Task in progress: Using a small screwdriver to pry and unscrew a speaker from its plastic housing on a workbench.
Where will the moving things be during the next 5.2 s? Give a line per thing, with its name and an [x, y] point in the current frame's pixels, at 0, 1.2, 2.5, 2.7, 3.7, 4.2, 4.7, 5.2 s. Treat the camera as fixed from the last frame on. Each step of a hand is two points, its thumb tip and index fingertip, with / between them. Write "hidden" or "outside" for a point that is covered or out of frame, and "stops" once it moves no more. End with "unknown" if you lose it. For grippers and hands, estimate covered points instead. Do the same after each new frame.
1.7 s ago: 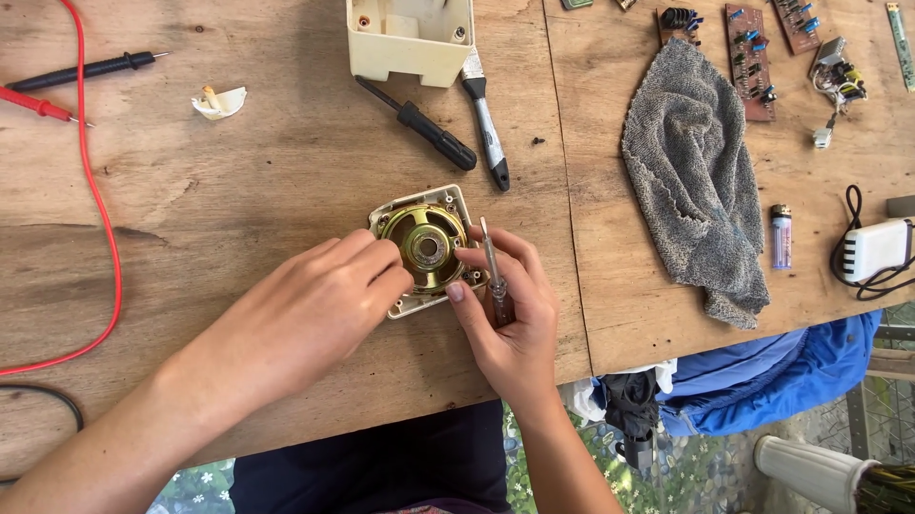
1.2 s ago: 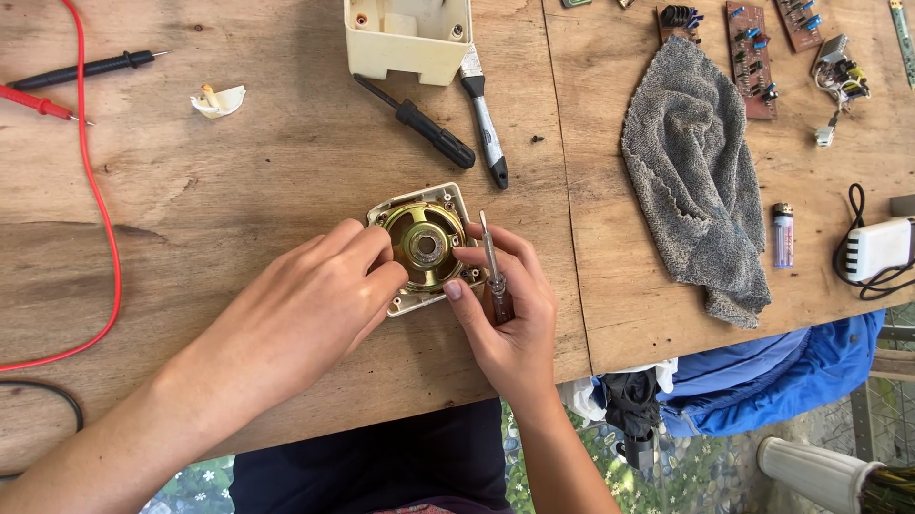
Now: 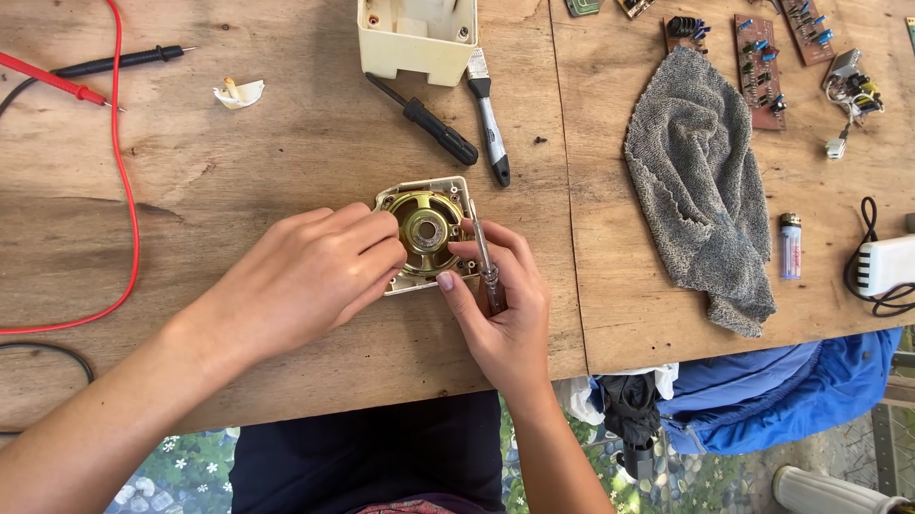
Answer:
small clear-handled screwdriver: [488, 266] [477, 266] [492, 272] [465, 272] [454, 259] [460, 260] [454, 250] [453, 255]
left hand: [393, 268]/[374, 272] [359, 275]/[382, 275] [378, 311]/[381, 283] [375, 307]/[378, 286] [374, 300]/[385, 274] stops
right hand: [443, 271]/[449, 248] [439, 271]/[444, 252] [508, 288]/[495, 272] [474, 281]/[461, 268] [477, 270]/[460, 256] [482, 273]/[466, 260] [482, 252]/[456, 243] [476, 258]/[455, 248]

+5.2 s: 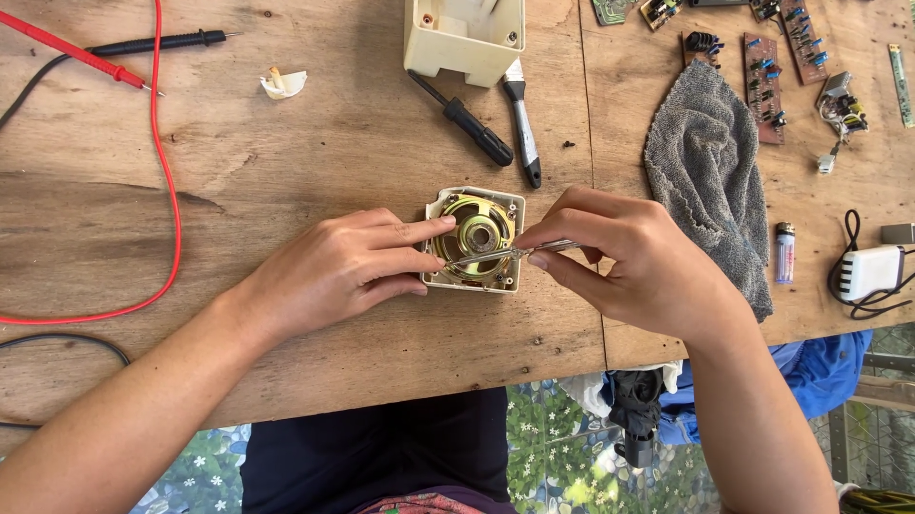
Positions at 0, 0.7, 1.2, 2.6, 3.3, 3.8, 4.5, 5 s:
small clear-handled screwdriver: [513, 253] [498, 256] [521, 240] [435, 246] [437, 290] [434, 271] [431, 272] [442, 272]
left hand: [422, 289]/[441, 266] [429, 293]/[441, 257] [436, 296]/[440, 256] [431, 304]/[437, 199] [422, 295]/[433, 200] [432, 304]/[436, 199] [437, 301]/[436, 198] [436, 304]/[435, 237]
right hand: [535, 256]/[516, 246] [513, 261]/[507, 253] [541, 251]/[532, 234] [442, 259]/[445, 261] [451, 270]/[443, 266] [450, 269]/[442, 257] [451, 274]/[442, 260] [448, 270]/[444, 268]

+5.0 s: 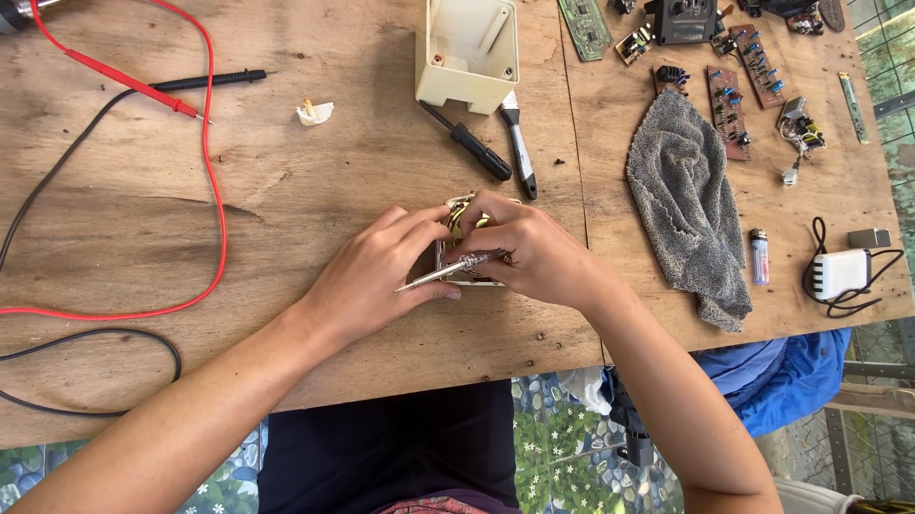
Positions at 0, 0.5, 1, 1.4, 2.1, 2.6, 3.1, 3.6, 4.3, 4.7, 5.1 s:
small clear-handled screwdriver: [457, 267] [448, 271] [445, 273] [446, 269] [454, 272] [461, 277] [463, 279] [494, 227] [518, 234] stops
left hand: [452, 297]/[450, 237] [460, 299]/[450, 241] [462, 301]/[446, 248] [461, 301]/[448, 248] [446, 293]/[443, 275] [449, 289]/[454, 276] [451, 293]/[453, 281] [451, 291]/[459, 279] [439, 283]/[456, 272] [442, 277]/[458, 270] [438, 275]/[455, 271]
right hand: [462, 266]/[459, 263] [464, 271]/[465, 262] [464, 272]/[464, 265] [463, 276]/[459, 261] [468, 271]/[461, 260] [475, 274]/[469, 264] [482, 274]/[470, 266] [518, 262]/[508, 229] [545, 236]/[533, 223] [542, 232]/[530, 226] [539, 228]/[532, 231]

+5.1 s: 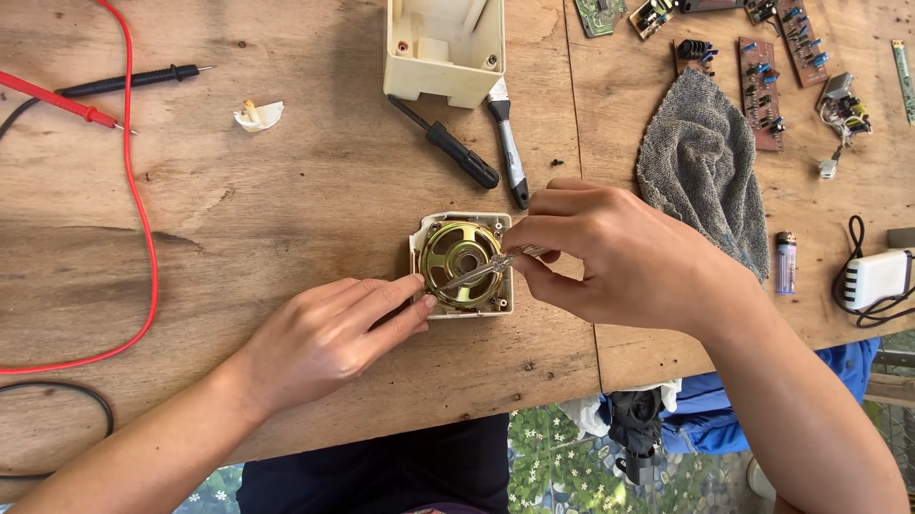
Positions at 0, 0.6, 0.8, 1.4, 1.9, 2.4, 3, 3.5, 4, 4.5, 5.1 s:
small clear-handled screwdriver: [495, 266] [482, 270] [478, 271] [447, 289] [474, 298] [478, 304] [484, 306] [513, 304] [522, 303] [543, 295] [558, 320]
left hand: [402, 311]/[421, 307] [425, 326]/[428, 298] [429, 333]/[423, 288] [430, 325]/[422, 295] [431, 326]/[425, 302] [430, 324]/[424, 304] [431, 324]/[427, 306] [435, 332]/[439, 289] [428, 317]/[436, 311] [385, 280]/[404, 266] [375, 257]/[375, 232]
right hand: [517, 262]/[509, 266] [505, 271]/[512, 276] [505, 274]/[515, 278] [533, 296]/[476, 274] [519, 312]/[498, 294] [513, 317]/[507, 298] [521, 321]/[515, 303] [543, 312]/[533, 295] [546, 307]/[539, 293] [561, 299]/[558, 284] [578, 335]/[580, 320]

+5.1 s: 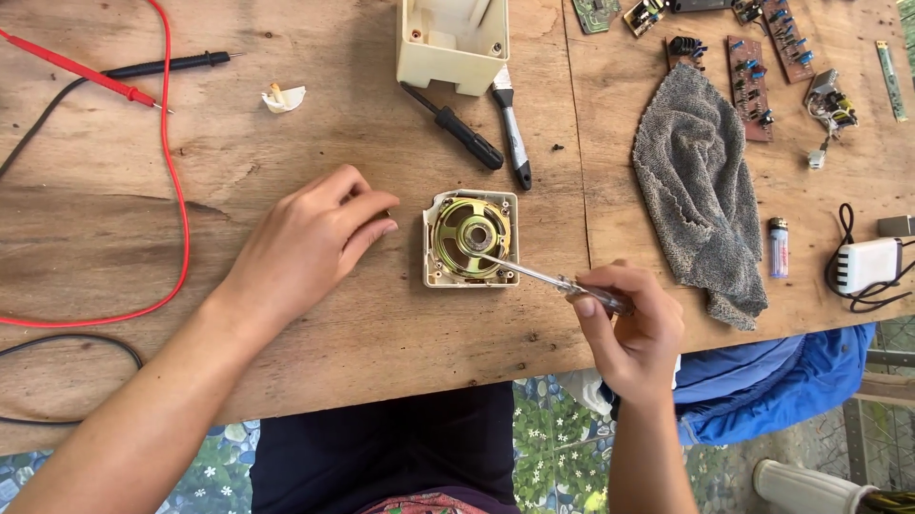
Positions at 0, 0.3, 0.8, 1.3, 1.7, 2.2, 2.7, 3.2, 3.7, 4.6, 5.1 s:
brass speaker in cream plastic housing: [472, 238] [472, 238] [472, 238] [472, 238] [472, 238] [472, 238] [472, 238] [472, 238] [475, 241] [496, 255] [491, 257]
small clear-handled screwdriver: [562, 284] [536, 313] [565, 277] [537, 290] [543, 290] [532, 293] [540, 294] [576, 273] [616, 244] [657, 261] [659, 259]
tiny dark screw: hidden hidden [485, 217] [478, 255] [488, 265] [474, 263] [478, 271] hidden hidden hidden hidden
left hand: [391, 228]/[390, 205] [398, 219]/[381, 216] [477, 226]/[480, 219] [472, 258]/[481, 246] [480, 263]/[490, 264] [464, 259]/[477, 266] [469, 272]/[481, 271] [445, 273]/[449, 270] [451, 308]/[465, 181] [439, 257]/[514, 296] [430, 273]/[503, 304]
right hand: [581, 297]/[583, 284] [560, 332]/[560, 316] [578, 298]/[578, 278] [551, 300]/[554, 289] [556, 299]/[556, 292] [545, 304]/[545, 295] [555, 305]/[556, 298] [592, 290]/[593, 266] [613, 280]/[614, 244] [644, 297]/[647, 265] [648, 296]/[648, 266]

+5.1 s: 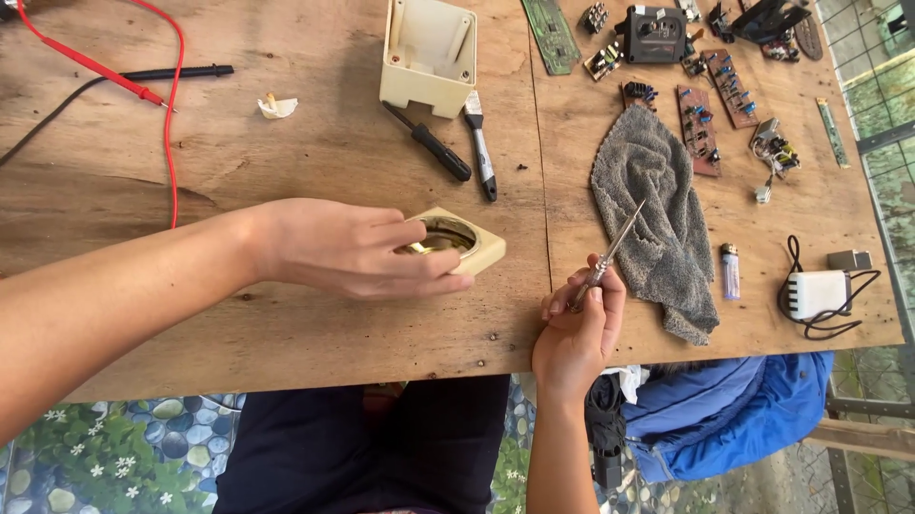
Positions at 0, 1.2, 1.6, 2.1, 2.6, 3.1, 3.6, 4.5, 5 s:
brass speaker in cream plastic housing: [450, 246] [368, 169] [423, 213] stops
small clear-handled screwdriver: [606, 258] [423, 214] [501, 195] [511, 198] [516, 191] [505, 186] [504, 187] [462, 189] [451, 189]
tiny dark screw: hidden hidden [443, 212] [453, 204] [414, 183] [406, 198] [405, 236] [406, 236] [403, 244]
left hand: [394, 258]/[458, 285] [368, 226]/[328, 126] [417, 273]/[410, 175] [448, 207]/[455, 195] [407, 182]/[419, 176] [397, 210]/[398, 192] [396, 234]/[402, 235] [395, 232]/[409, 233] [399, 249]/[400, 246]
right hand: [597, 292]/[598, 265] [416, 224]/[426, 222] [451, 213]/[444, 209] [461, 205]/[454, 202] [504, 199]/[494, 188] [505, 209]/[503, 192] [504, 208]/[506, 191] [469, 203]/[468, 189] [458, 206]/[461, 196]

